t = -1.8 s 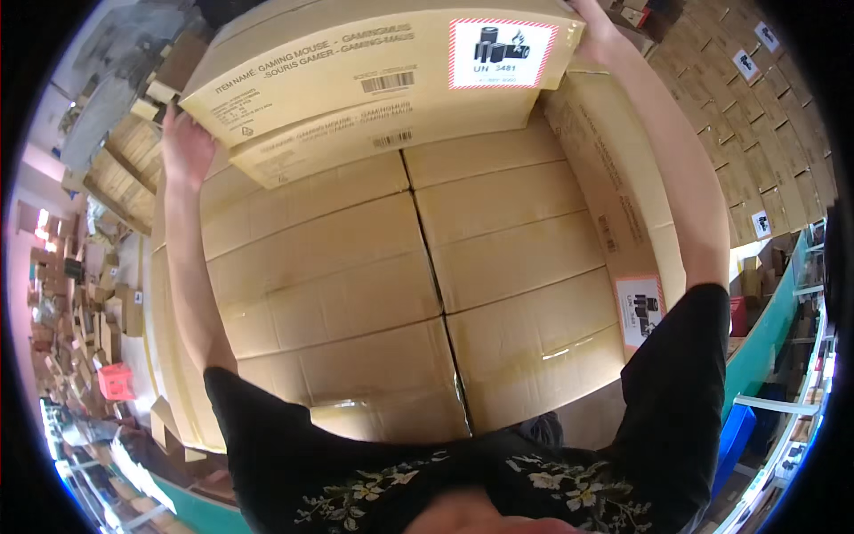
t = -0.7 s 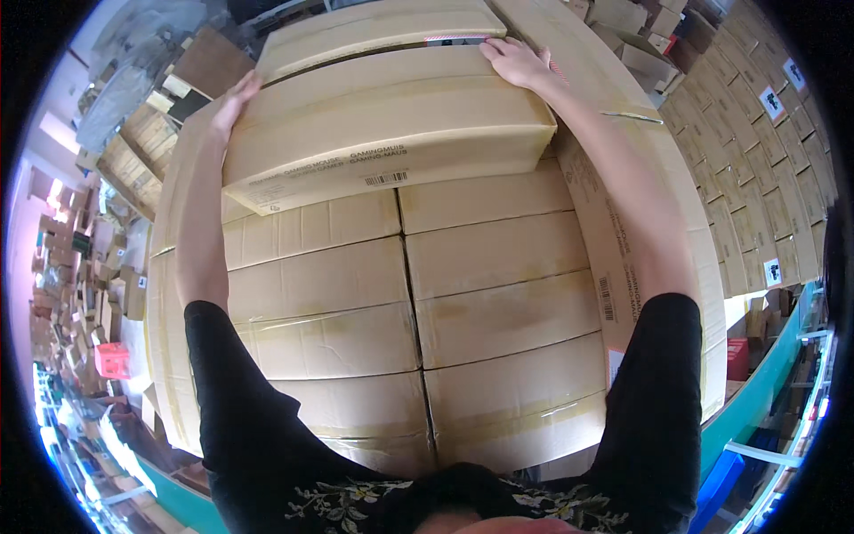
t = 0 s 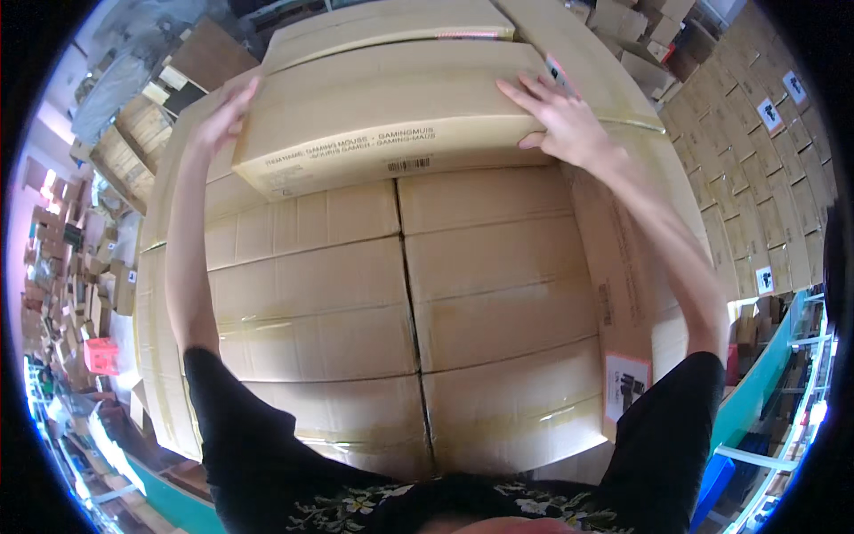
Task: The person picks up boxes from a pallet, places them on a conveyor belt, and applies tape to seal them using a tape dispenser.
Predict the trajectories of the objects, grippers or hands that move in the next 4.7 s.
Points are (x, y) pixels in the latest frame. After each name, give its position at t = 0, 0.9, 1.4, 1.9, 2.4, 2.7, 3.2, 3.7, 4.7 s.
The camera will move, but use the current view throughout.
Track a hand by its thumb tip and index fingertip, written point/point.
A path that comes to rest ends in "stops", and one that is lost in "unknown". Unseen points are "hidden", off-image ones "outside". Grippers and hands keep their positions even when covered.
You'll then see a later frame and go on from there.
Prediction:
long cardboard carton: (394, 111) (401, 82) (391, 85) (403, 85) stops
long cardboard carton: hidden hidden hidden hidden hidden hidden (625, 508) (616, 485) (726, 468)
left hand: (257, 84)/(236, 86) (257, 73)/(252, 68) (271, 55)/(285, 62) (287, 53)/(301, 62) (266, 52)/(264, 62) (456, 71)/(467, 46) (551, 478)/(568, 480) (618, 484)/(615, 466) (660, 525)/(700, 469)
right hand: (529, 141)/(503, 81) (521, 100)/(542, 47) (511, 96)/(534, 43) (567, 53)/(581, 38) (622, 74)/(645, 81) (690, 163)/(691, 143) outside (572, 530)/(572, 523) (673, 502)/(679, 475)

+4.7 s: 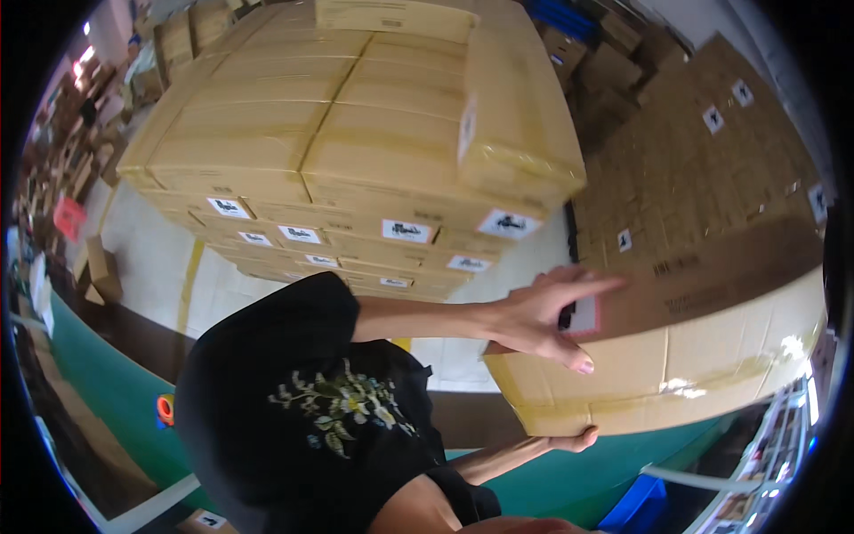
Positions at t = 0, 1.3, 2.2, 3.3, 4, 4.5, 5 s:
long cardboard carton: (667, 344) (360, 63) (392, 45) hidden hidden hidden hidden
cardboard carton with white contents: outside outside outside outside outside outside (401, 508)
left hand: (580, 370)/(615, 278) (279, 97)/(272, 64) (306, 63)/(300, 50) (421, 376)/(433, 390) (425, 496)/(428, 500) (449, 518)/(449, 518) (464, 478)/(464, 490)
right hand: (601, 433)/(605, 405) (482, 134)/(483, 68) (482, 70)/(504, 46) (374, 458)/(377, 458) outside (403, 518)/(396, 516) (313, 495)/(326, 467)

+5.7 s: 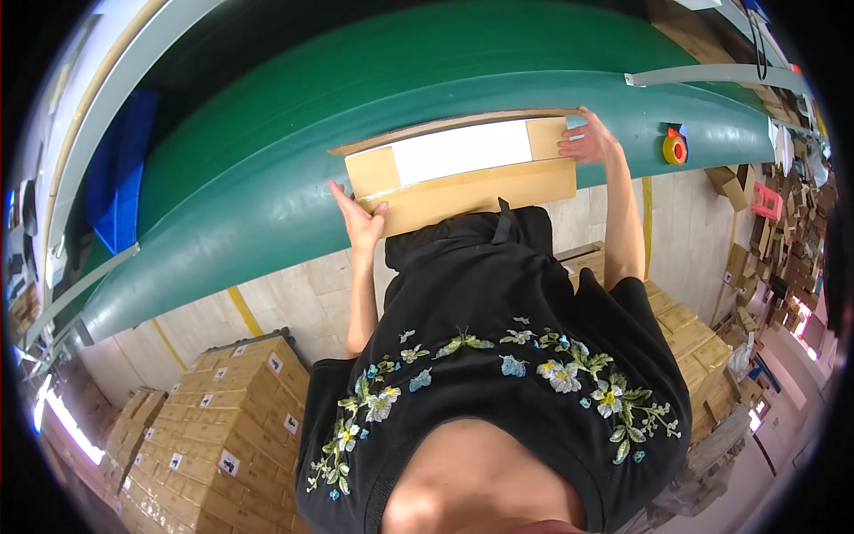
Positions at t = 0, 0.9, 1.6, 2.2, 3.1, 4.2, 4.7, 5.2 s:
cardboard carton with white contents: (460, 171) (459, 173) (432, 171) (494, 164) (514, 159) (501, 168) (515, 157) (506, 166)
blue and orange tape dispenser: (674, 146) (674, 146) (674, 146) (625, 148) (477, 170) (520, 164) (521, 161) (620, 147)
left hand: (387, 205)/(332, 181) (389, 204)/(367, 173) (314, 177)/(304, 182) (376, 160)/(368, 167) (404, 169)/(389, 162) (394, 182)/(393, 185) (420, 162)/(397, 166) (391, 180)/(371, 177)
right hand: (577, 106)/(564, 135) (471, 127)/(485, 124) (640, 113)/(652, 103) (632, 151)/(637, 146) (497, 176)/(468, 148) (539, 173)/(513, 137) (537, 175)/(514, 137) (629, 166)/(613, 131)

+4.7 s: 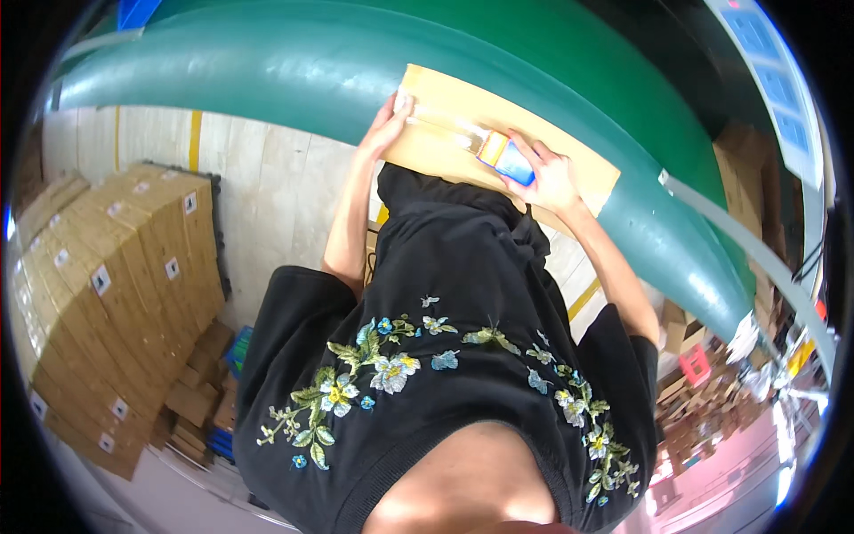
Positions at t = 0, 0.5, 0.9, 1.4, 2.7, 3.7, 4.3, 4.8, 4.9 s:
cardboard carton with white contents: (500, 147) (485, 151) (493, 148) (492, 146) (504, 145) (515, 141) (542, 148) (612, 169) (612, 169)
blue and orange tape dispenser: (506, 156) (608, 213) (591, 191) (616, 229) (553, 241) hidden (585, 247) (553, 195) (542, 190)
left hand: (415, 98)/(395, 90) (378, 97)/(364, 84) (471, 110)/(472, 77) (571, 177)/(584, 162) (583, 148)/(580, 135) (582, 170)/(595, 168) (396, 107)/(402, 108) (537, 148)/(539, 149) (527, 146)/(530, 145)
right hand: (512, 178)/(515, 131) (603, 234)/(611, 196) (591, 201)/(598, 181) (612, 229)/(634, 217) (537, 244)/(569, 241) (530, 212)/(542, 211) (583, 238)/(598, 237) (531, 201)/(580, 185) (521, 198)/(568, 182)

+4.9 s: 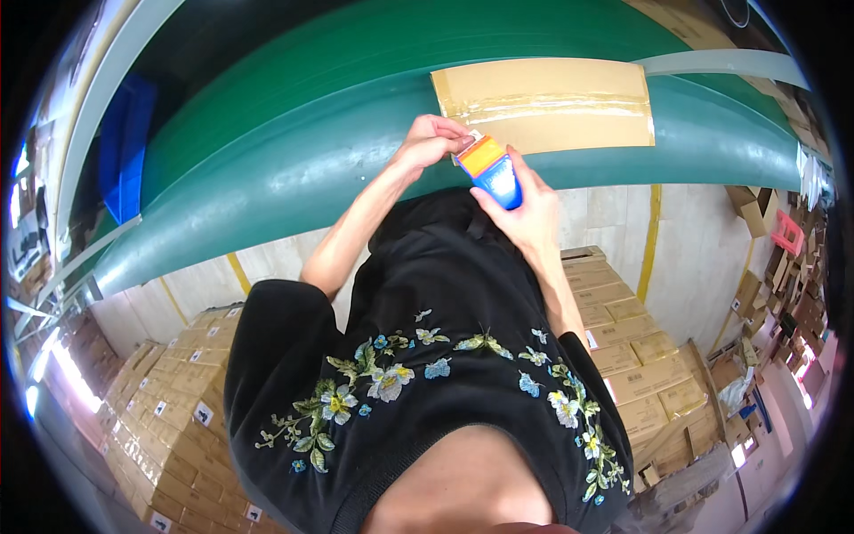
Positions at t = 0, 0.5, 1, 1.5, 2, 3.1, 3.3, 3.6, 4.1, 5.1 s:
cardboard carton with white contents: (544, 105) (544, 105) (548, 110) (553, 111) (542, 100) (436, 111) (345, 131) (287, 150) (286, 155) (250, 191)
blue and orange tape dispenser: (490, 172) (458, 157) (461, 160) (466, 214) (640, 161) (564, 97) (457, 94) (395, 102) (543, 139) (447, 163)
left hand: (471, 138)/(475, 135) (439, 62)/(436, 61) (456, 73)/(450, 72) (443, 65)/(456, 65) (418, 117)/(409, 114) (363, 190)/(359, 190) (329, 209)/(315, 208) (310, 106)/(290, 99) (398, 113)/(375, 79) (231, 199)/(219, 210)
right hand: (480, 190)/(515, 147) (446, 168)/(486, 145) (446, 175)/(484, 158) (470, 182)/(475, 183) (662, 141)/(645, 132) (588, 83)/(568, 71) (481, 71)/(454, 69) (409, 74)/(396, 91) (541, 130)/(542, 127) unknown

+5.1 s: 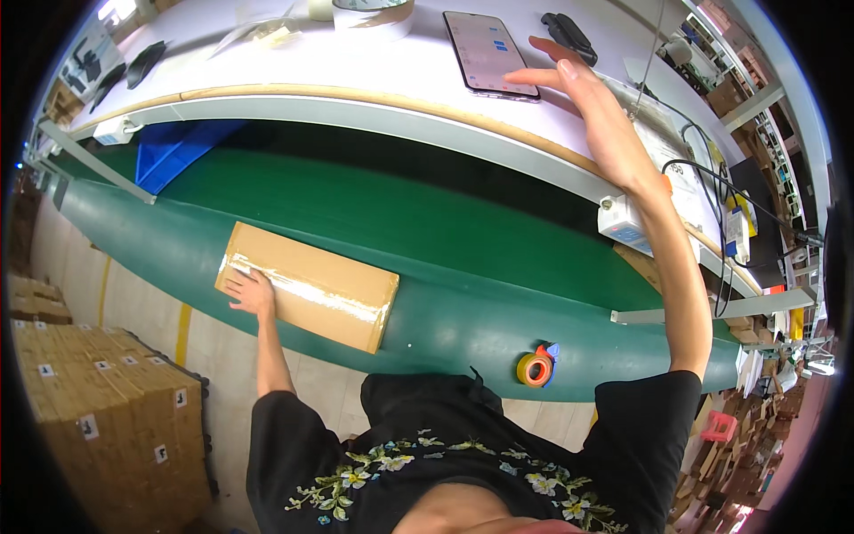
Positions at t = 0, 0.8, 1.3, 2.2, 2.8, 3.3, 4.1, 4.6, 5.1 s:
left hand: (257, 270)/(237, 270) (269, 263)/(254, 248) (269, 260)/(250, 248) unknown
right hand: (568, 68)/(521, 76) (576, 64)/(526, 76) (576, 41)/(519, 50) (582, 22)/(534, 42) (590, 46)/(536, 51) (608, 67)/(524, 81) (604, 82)/(530, 92) (611, 89)/(531, 99) (616, 88)/(534, 107)

